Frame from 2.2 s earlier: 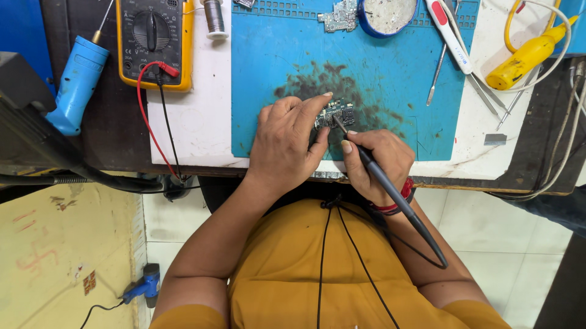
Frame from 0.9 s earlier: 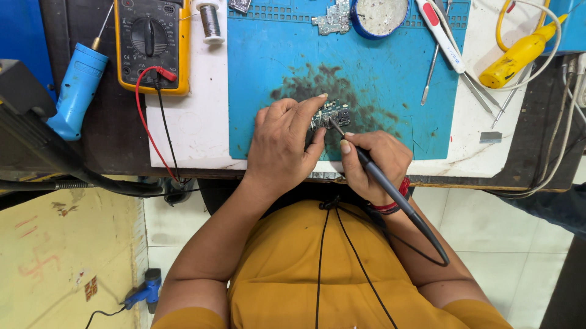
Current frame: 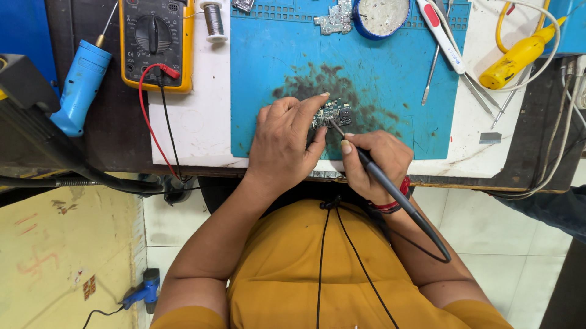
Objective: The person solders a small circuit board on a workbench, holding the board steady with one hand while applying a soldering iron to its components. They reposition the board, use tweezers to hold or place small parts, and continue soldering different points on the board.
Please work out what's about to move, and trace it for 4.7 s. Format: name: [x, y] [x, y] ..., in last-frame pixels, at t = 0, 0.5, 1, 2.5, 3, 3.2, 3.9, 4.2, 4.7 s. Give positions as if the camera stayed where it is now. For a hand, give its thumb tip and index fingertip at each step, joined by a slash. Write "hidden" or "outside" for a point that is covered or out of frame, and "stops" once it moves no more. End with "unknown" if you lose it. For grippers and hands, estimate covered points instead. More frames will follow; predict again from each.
left hand: [325, 132]/[323, 95] [324, 132]/[322, 95] [324, 133]/[322, 95] [323, 132]/[322, 95] [324, 132]/[322, 93] [323, 131]/[321, 93] [323, 132]/[323, 94] [322, 132]/[322, 95] [316, 118]/[336, 87]

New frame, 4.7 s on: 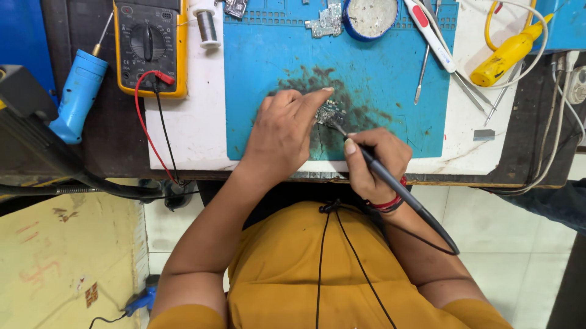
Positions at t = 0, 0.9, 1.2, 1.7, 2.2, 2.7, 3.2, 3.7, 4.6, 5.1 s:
left hand: [311, 119]/[330, 89] [313, 121]/[328, 89] [313, 121]/[329, 88] [313, 123]/[328, 89] [313, 122]/[329, 88] [313, 122]/[329, 89] [314, 123]/[329, 89] [313, 122]/[329, 89] [312, 125]/[312, 83] [313, 125]/[312, 83]
right hand: [350, 140]/[356, 139] [339, 142]/[346, 138] [340, 142]/[346, 138] [339, 143]/[345, 140] [338, 143]/[344, 139] [338, 143]/[344, 139] [339, 143]/[345, 139] [340, 141]/[345, 138] [340, 132]/[345, 131] [340, 132]/[345, 131]

